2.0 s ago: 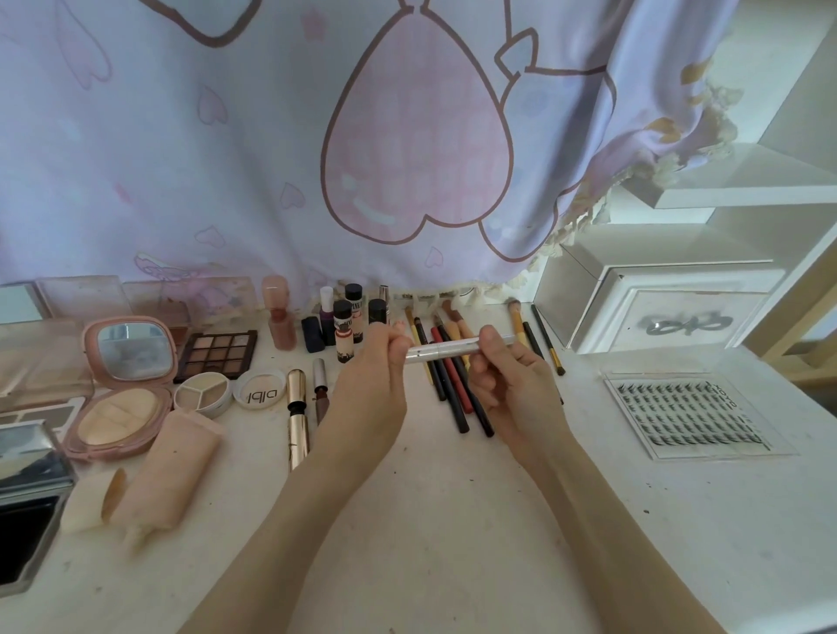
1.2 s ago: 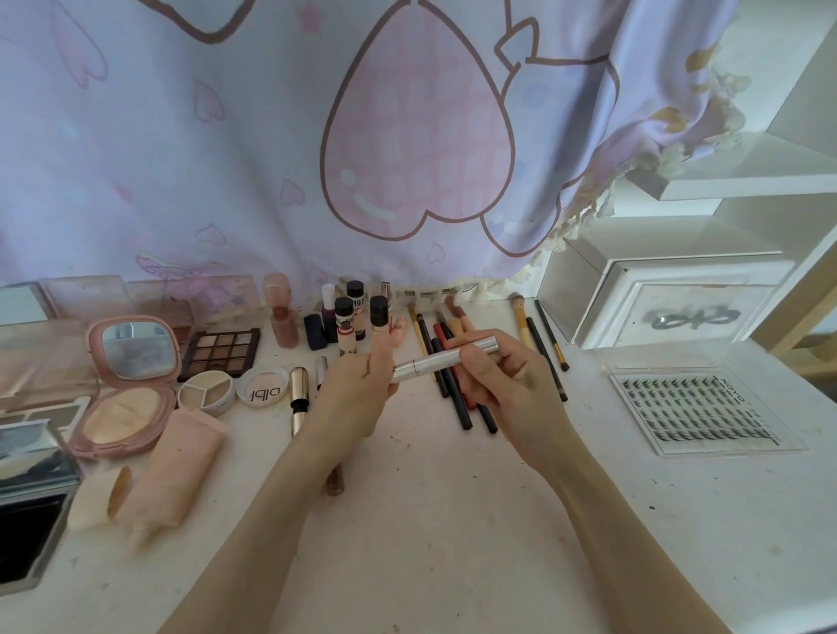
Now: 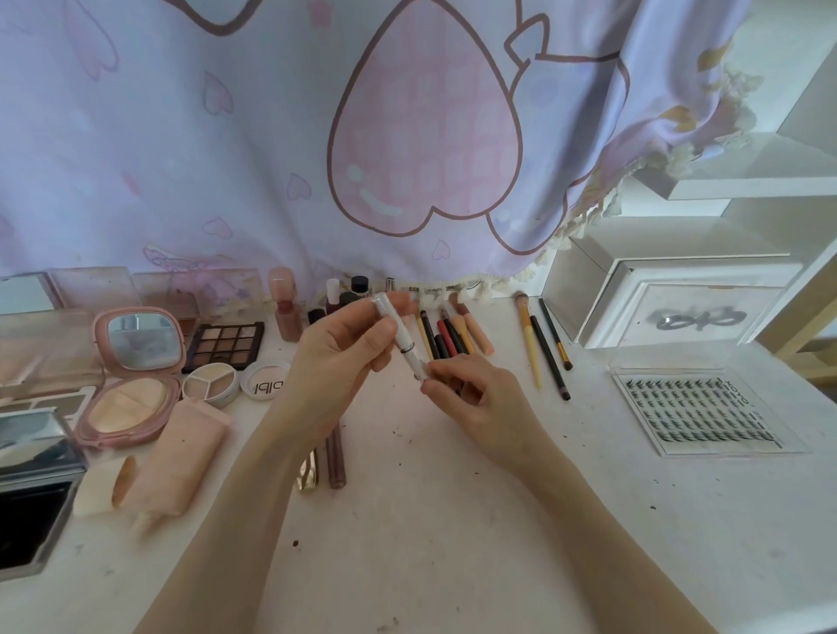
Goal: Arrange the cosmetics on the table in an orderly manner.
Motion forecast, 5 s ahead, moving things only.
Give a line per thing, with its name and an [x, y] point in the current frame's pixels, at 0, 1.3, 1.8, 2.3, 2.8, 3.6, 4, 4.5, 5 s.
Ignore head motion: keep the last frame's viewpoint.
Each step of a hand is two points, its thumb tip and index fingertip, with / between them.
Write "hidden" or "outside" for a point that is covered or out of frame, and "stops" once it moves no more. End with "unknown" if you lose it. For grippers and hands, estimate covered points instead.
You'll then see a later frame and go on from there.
silver cosmetic tube: [400, 337] [350, 328] stops
peach lip gloss tube: [475, 329] [475, 329] [475, 329] [475, 329] [474, 330] [467, 349] stops
left hand: [394, 322]/[410, 302] [269, 275]/[299, 274] [273, 278]/[302, 276] [283, 268]/[303, 265] [435, 371]/[445, 341] [450, 367]/[439, 328] [440, 345]/[439, 343] [437, 350]/[440, 347] [434, 346]/[433, 377]
right hand: [421, 382]/[412, 378] [345, 361]/[344, 347] [344, 366]/[348, 353] [369, 371]/[373, 351] [484, 325]/[495, 321] [505, 329]/[499, 348] [505, 325]/[499, 353] [512, 329]/[491, 341] [511, 329]/[501, 347]

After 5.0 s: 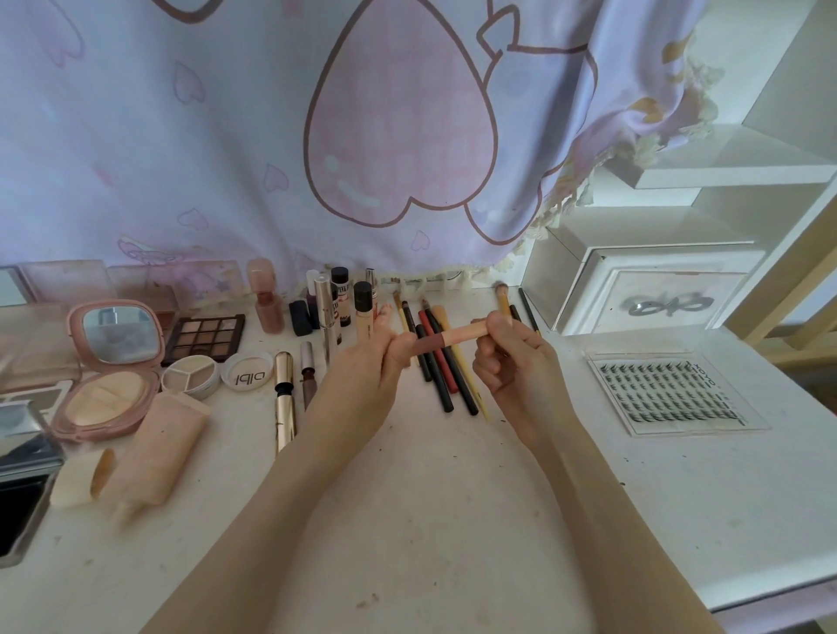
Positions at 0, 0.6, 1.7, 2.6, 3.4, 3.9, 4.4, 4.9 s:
peach lip gloss tube: [443, 339] [446, 339] [386, 334] [409, 289] [368, 307] stops
black eyeliner pen: [435, 370] [435, 370] [435, 370] [435, 370] [435, 370] [435, 370] [432, 339] [465, 409]
left hand: [412, 333]/[411, 364] [429, 352]/[419, 333] [368, 289]/[371, 299] [394, 411]/[393, 419] [391, 434]/[382, 427] [399, 407]/[399, 367] [402, 405]/[402, 364] [435, 416]/[431, 408]
right hand: [487, 316]/[477, 333] [485, 317]/[470, 327] [404, 376]/[398, 369] [390, 338]/[387, 345] [378, 351]/[377, 336] [432, 349]/[430, 346] [443, 342]/[448, 328] [464, 398]/[465, 409]

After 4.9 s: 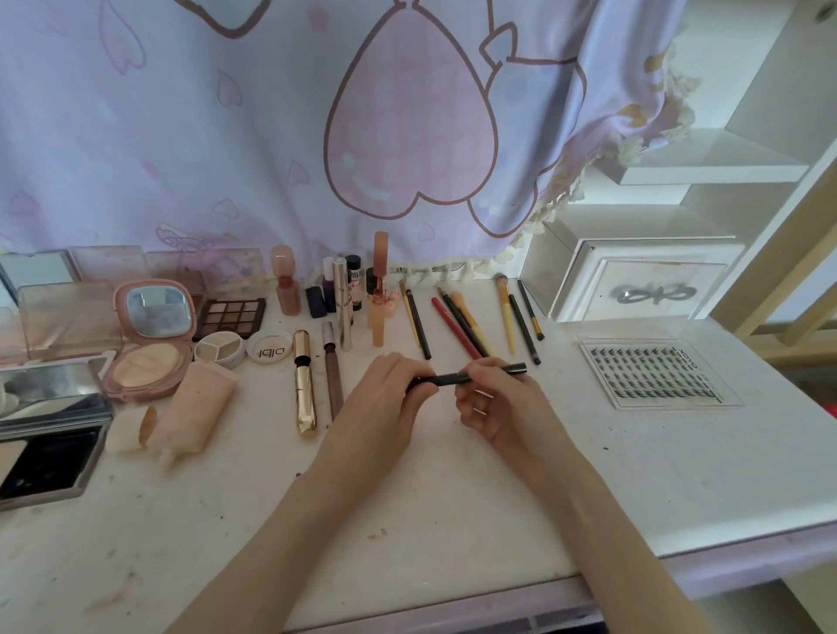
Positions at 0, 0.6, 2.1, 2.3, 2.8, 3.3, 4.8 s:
black eyeliner pen: [464, 376] [454, 401] [470, 392] [470, 392] [470, 392] [438, 416] [451, 440]
black pencil with silver band: [417, 324] [417, 324] [417, 324] [416, 317] [445, 326] [451, 323] [448, 403]
left hand: [438, 381]/[434, 378] [422, 379]/[440, 374] [462, 421]/[471, 393] [465, 422]/[468, 406] [452, 408]/[453, 398] [433, 398]/[431, 390] [446, 398]/[451, 398]
right hand: [465, 368]/[465, 376] [439, 402]/[439, 411] [425, 330]/[431, 336] [436, 333]/[439, 337] [472, 346]/[476, 362] [467, 363]/[452, 365] [462, 408]/[452, 400]

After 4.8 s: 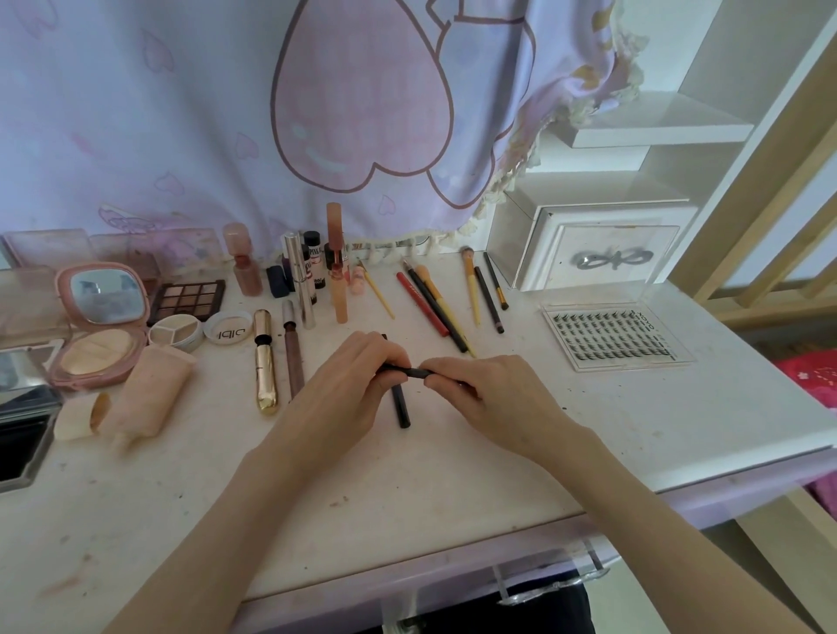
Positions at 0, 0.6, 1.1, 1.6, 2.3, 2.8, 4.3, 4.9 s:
black pencil with silver band: [408, 371] [403, 353] [438, 376] [433, 386] [418, 384] [435, 392] stops
red eyeliner pen: [421, 303] [421, 303] [421, 303] [421, 303] [421, 303] [421, 303] [441, 364] [483, 365]
black pencil cap: hidden [485, 359] [474, 344] [410, 365] stops
left hand: [403, 366]/[410, 366] [400, 368]/[398, 366] [472, 418]/[444, 411] [396, 400]/[401, 390] [389, 395]/[383, 368] [378, 383]/[378, 344] [421, 339]/[433, 348] [428, 291]/[432, 318]
right hand: [420, 374]/[414, 369] [486, 356]/[480, 368] [445, 329]/[451, 341] [418, 323]/[429, 346] [425, 360]/[407, 359] [430, 308]/[439, 306] [434, 366]/[432, 384] [465, 364]/[466, 362]

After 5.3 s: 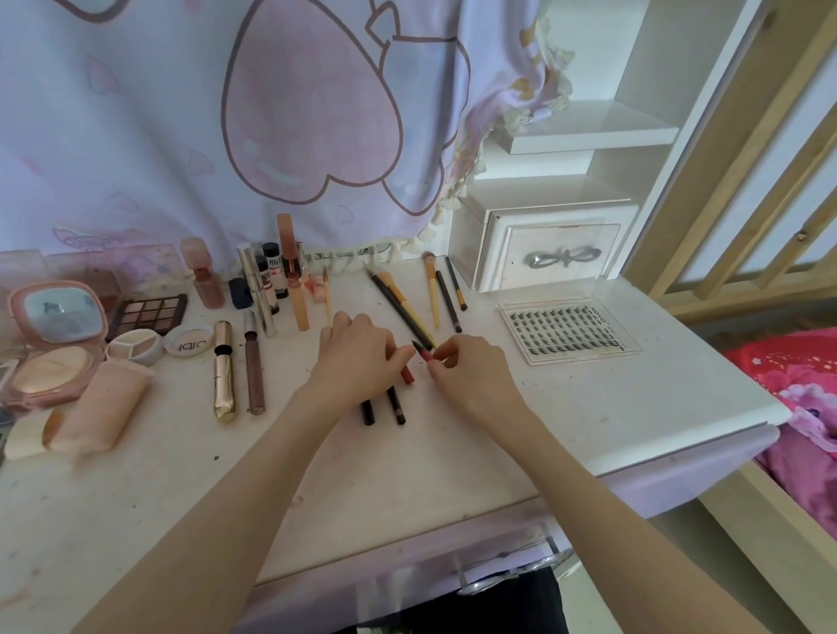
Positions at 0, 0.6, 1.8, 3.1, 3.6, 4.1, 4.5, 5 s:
red eyeliner pen: [429, 358] [401, 376] [383, 390] stops
long black eyebrow pencil: [402, 311] [402, 311] [382, 292] [459, 366] [457, 382] [396, 386] stops
red pen cap: [405, 373] [381, 380] stops
left hand: [414, 338]/[396, 352] [384, 375]/[398, 374] [341, 356]/[353, 330] [335, 363]/[349, 321] [416, 339]/[422, 337] [388, 340]/[415, 337] [428, 369]/[446, 348] [416, 388]/[429, 360]
right hand: [430, 350]/[433, 347] [433, 342]/[411, 340] [415, 291]/[420, 294] [468, 364]/[446, 356] [435, 351]/[434, 350] [437, 351]/[422, 347] [463, 306]/[461, 307] [464, 322]/[474, 320]

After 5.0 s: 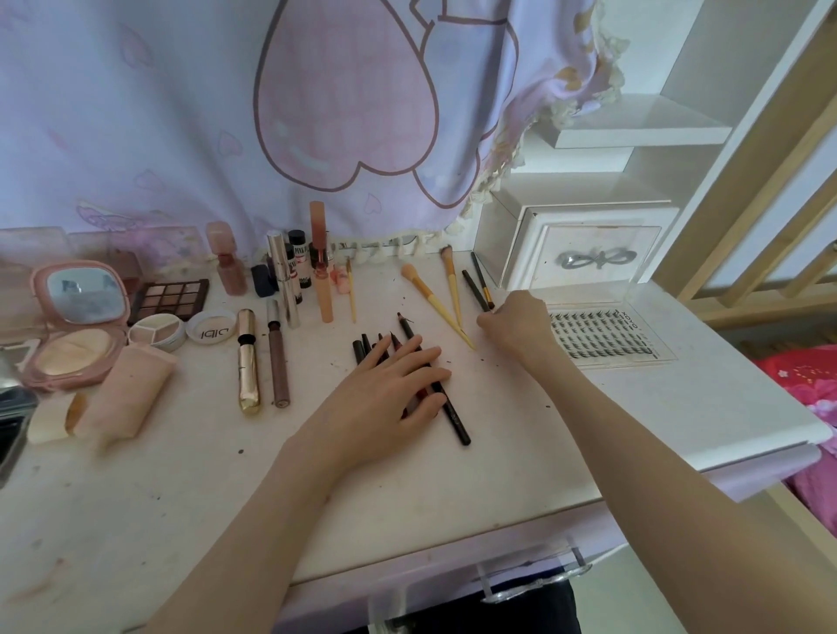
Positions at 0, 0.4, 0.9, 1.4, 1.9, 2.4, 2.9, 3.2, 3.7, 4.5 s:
slim black makeup pencil: [476, 293] [451, 299] [415, 316] [449, 322] [495, 326] [440, 362] [491, 366] [459, 342] [454, 384] [452, 384]
left hand: [447, 389]/[458, 359] [434, 355]/[439, 317] [418, 333]/[435, 333] [425, 339]/[435, 340] [411, 327]/[425, 307] [415, 337]/[426, 347] [441, 328]/[425, 338] [444, 330]/[435, 331] [411, 361]/[448, 355] [416, 358]/[448, 354]
right hand: [492, 321]/[505, 320] [464, 331]/[458, 338] [426, 372]/[424, 373] [450, 302]/[434, 324] [501, 282]/[481, 316] [434, 361]/[430, 380] [502, 376]/[472, 363] [472, 352]/[465, 327] [487, 345]/[462, 329] [489, 303]/[494, 311]

